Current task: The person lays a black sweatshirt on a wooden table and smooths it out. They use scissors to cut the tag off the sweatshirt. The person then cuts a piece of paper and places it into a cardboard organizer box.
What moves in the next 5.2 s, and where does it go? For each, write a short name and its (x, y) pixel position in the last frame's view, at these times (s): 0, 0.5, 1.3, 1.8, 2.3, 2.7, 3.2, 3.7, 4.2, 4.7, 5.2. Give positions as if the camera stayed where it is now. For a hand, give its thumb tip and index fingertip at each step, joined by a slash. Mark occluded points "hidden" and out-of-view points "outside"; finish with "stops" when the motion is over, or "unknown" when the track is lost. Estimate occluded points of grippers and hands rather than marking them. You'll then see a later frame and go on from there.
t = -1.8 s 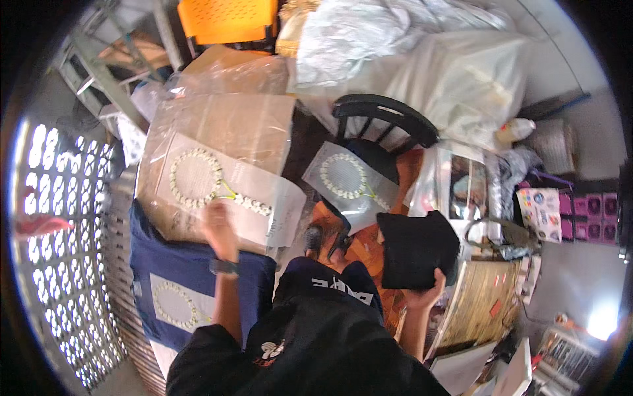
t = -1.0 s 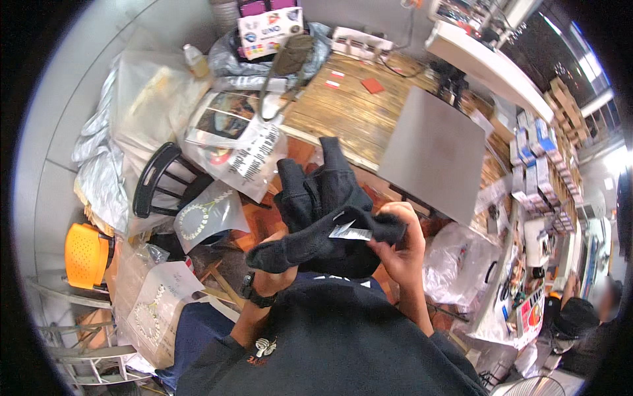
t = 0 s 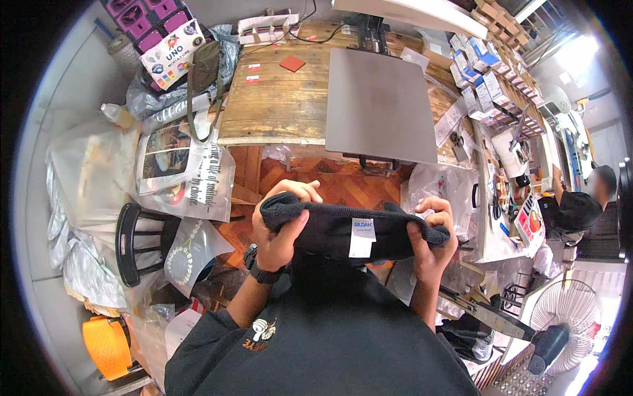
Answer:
black sweatshirt: (341, 233) (340, 238) (413, 177) (427, 87) (378, 139) (367, 140) (371, 113) (374, 117) (372, 138) (364, 143) (372, 130)
left hand: (310, 211)/(310, 205) (272, 218)/(243, 205) (268, 132)/(265, 140) (301, 21)/(292, 36) (311, 78)/(304, 80) (297, 159)/(310, 166) (293, 157)/(298, 163) (292, 156)/(297, 163) (290, 193)/(294, 200) (283, 190)/(284, 194) (302, 130)/(305, 140)
right hand: (405, 223)/(424, 227) (420, 260)/(434, 252) (511, 175)/(505, 175) (498, 77)/(498, 84) (440, 106)/(445, 103) (437, 178)/(427, 189) (430, 163)/(435, 164) (439, 163)/(437, 167) (439, 186)/(438, 191) (431, 178)/(423, 187) (427, 144)/(423, 152)

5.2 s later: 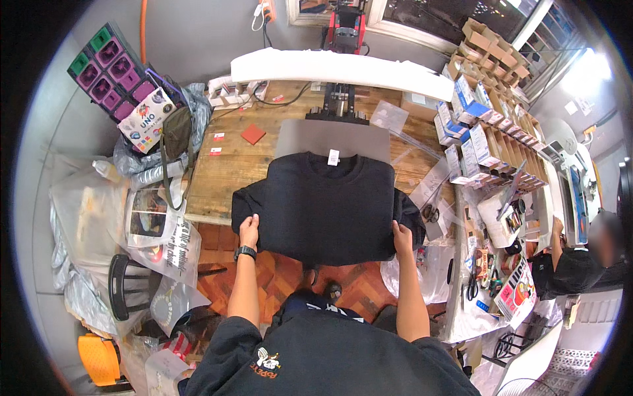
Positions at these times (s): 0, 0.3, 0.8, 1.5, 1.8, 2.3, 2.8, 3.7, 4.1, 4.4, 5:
black sweatshirt: (328, 210) (329, 215) (330, 212) (319, 212) (320, 219) (320, 200) (333, 205) (329, 208) (333, 206) (327, 208) (327, 213)
red square pad: (253, 134) (253, 134) (253, 134) hidden hidden hidden (337, 169) hidden hidden hidden hidden
left hand: (254, 213)/(259, 220) (249, 221)/(253, 233) (254, 216)/(247, 210) (283, 158)/(278, 150) (262, 151)/(257, 153) (292, 141)/(291, 142) (325, 174)/(323, 167) (325, 173)/(323, 167) (323, 167)/(324, 157) (321, 185)/(322, 173) (323, 201)/(326, 168)
right hand: (392, 222)/(389, 230) (400, 227)/(398, 243) (407, 224)/(413, 223) (361, 189)/(372, 175) (366, 193)/(374, 179) (346, 157)/(349, 148) (345, 151)/(344, 143) (341, 174)/(337, 169) (341, 167)/(338, 161) (349, 191)/(349, 179) (342, 202)/(343, 169)

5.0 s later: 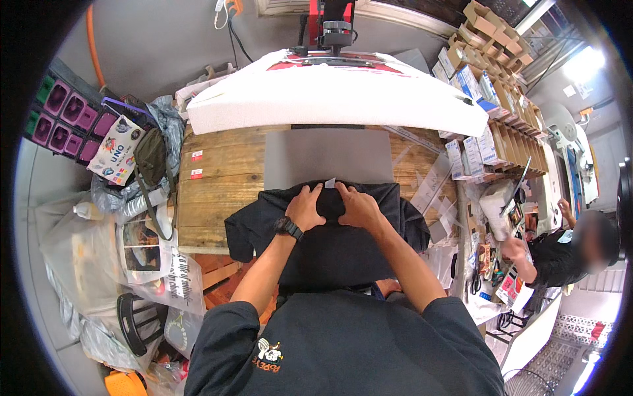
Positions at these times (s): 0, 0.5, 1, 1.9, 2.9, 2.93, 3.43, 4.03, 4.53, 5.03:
black sweatshirt: (329, 241) (330, 235) (340, 235) (337, 236) (339, 231) (342, 231) stops
black-handled scissors: (434, 211) (434, 211) (434, 211) (434, 211) (460, 245) (461, 246) (472, 263) (459, 250) (451, 250) (444, 249)
left hand: (322, 221)/(320, 183) (320, 216)/(317, 179) (315, 216)/(313, 180) (317, 215)/(313, 178) (307, 213)/(304, 178) (312, 215)/(310, 181) stops
right hand: (343, 220)/(340, 184) (341, 215)/(340, 180) (336, 215)/(334, 183) (335, 214)/(333, 181) (528, 274)/(529, 273) (527, 281)/(528, 281) (483, 269)/(486, 261) (485, 285)/(465, 251) (481, 288)/(453, 255) (465, 286)/(443, 253)

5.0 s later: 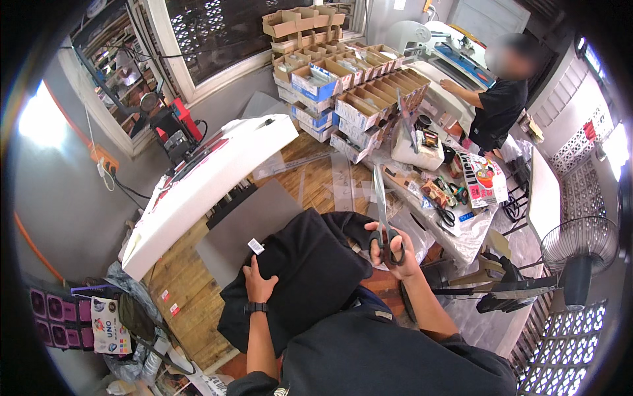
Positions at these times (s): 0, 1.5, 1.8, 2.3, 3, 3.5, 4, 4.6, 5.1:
black sweatshirt: (300, 272) (272, 282) stops
black-handled scissors: (383, 222) (343, 255) (323, 268) (309, 240) (292, 238) (290, 243) (283, 245) (295, 233) (307, 244)
left hand: (273, 278)/(252, 255) (321, 267)/(332, 281) (306, 271)/(316, 283) (293, 253)/(303, 268) (284, 255)/(296, 271) (280, 260)/(298, 274) (280, 261)/(297, 274) (285, 258)/(296, 271) (293, 264)/(302, 282)
right hand: (398, 240)/(367, 230) (328, 286)/(338, 283) (312, 290)/(331, 291) (323, 261)/(334, 272) (323, 245)/(330, 258) (320, 249)/(327, 261) (312, 255)/(318, 264) (321, 254)/(326, 269) (322, 261)/(330, 275)

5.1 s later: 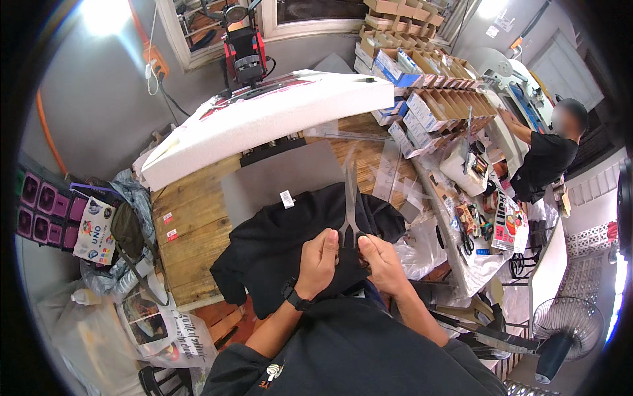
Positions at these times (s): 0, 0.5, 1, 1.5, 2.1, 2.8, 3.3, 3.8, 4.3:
black-handled scissors: (350, 216) (357, 224) (357, 226) (361, 231) (369, 228) (361, 227) (337, 220) (331, 217) (321, 212)
left hand: (333, 231)/(332, 253) (343, 238)/(339, 259) (349, 245)/(347, 252) (353, 248)/(350, 253) (361, 245)/(357, 253) (351, 245)/(349, 252) (325, 227)/(327, 244) (320, 223)/(320, 240) (312, 223)/(315, 240)
right hand: (362, 238)/(362, 255) (358, 239)/(355, 254) (361, 239)/(357, 261) (365, 241)/(364, 264) (370, 241)/(368, 254) (364, 240)/(362, 252) (352, 241)/(347, 244) (342, 241)/(340, 250) (336, 239)/(337, 246)

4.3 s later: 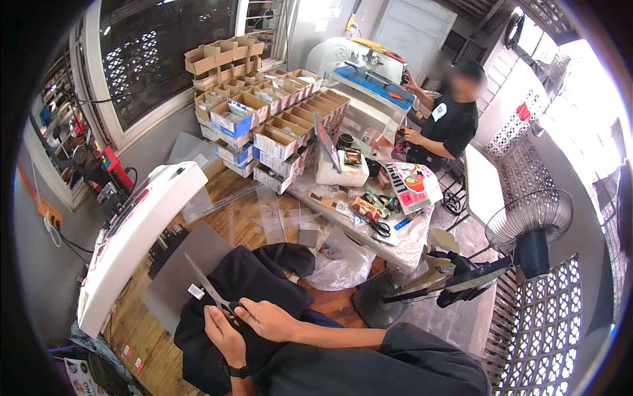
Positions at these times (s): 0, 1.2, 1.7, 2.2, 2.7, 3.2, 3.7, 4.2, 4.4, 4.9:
black-handled scissors: (214, 294) (228, 295) (234, 296) (240, 295) (235, 296) (231, 305) (246, 311) stops
left hand: (211, 308)/(224, 318) (222, 305)/(232, 317) (233, 306)/(242, 318) (236, 307)/(240, 311) (233, 301)/(234, 298) (231, 304)/(233, 300) (242, 306)/(240, 301) stops
right hand: (236, 310)/(245, 313) (239, 315)/(238, 304) (241, 315)/(243, 311) (247, 316)/(237, 308) (246, 316)/(242, 305) (260, 335)/(244, 315) (260, 342)/(252, 323) (258, 338)/(254, 324) stops

